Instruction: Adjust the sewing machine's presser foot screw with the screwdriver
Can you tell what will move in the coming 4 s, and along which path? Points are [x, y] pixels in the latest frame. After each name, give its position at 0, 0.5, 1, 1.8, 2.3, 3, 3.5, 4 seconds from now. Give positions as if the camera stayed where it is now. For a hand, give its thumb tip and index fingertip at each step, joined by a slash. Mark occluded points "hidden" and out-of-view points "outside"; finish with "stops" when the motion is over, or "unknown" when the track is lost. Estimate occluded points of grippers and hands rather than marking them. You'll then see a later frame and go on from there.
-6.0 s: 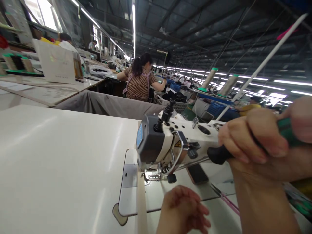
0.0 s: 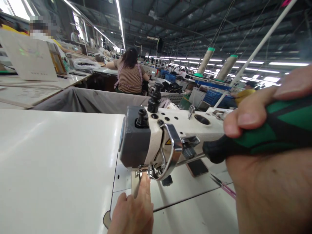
green and black screwdriver: hidden hidden [271, 139] hidden hidden [272, 149] hidden hidden
left hand: [143, 202]/[147, 181] [143, 202]/[146, 181] [141, 201]/[146, 181] [139, 197]/[147, 179] [140, 200]/[148, 181] [141, 200]/[147, 180] [146, 201]/[148, 180] [142, 204]/[149, 181]

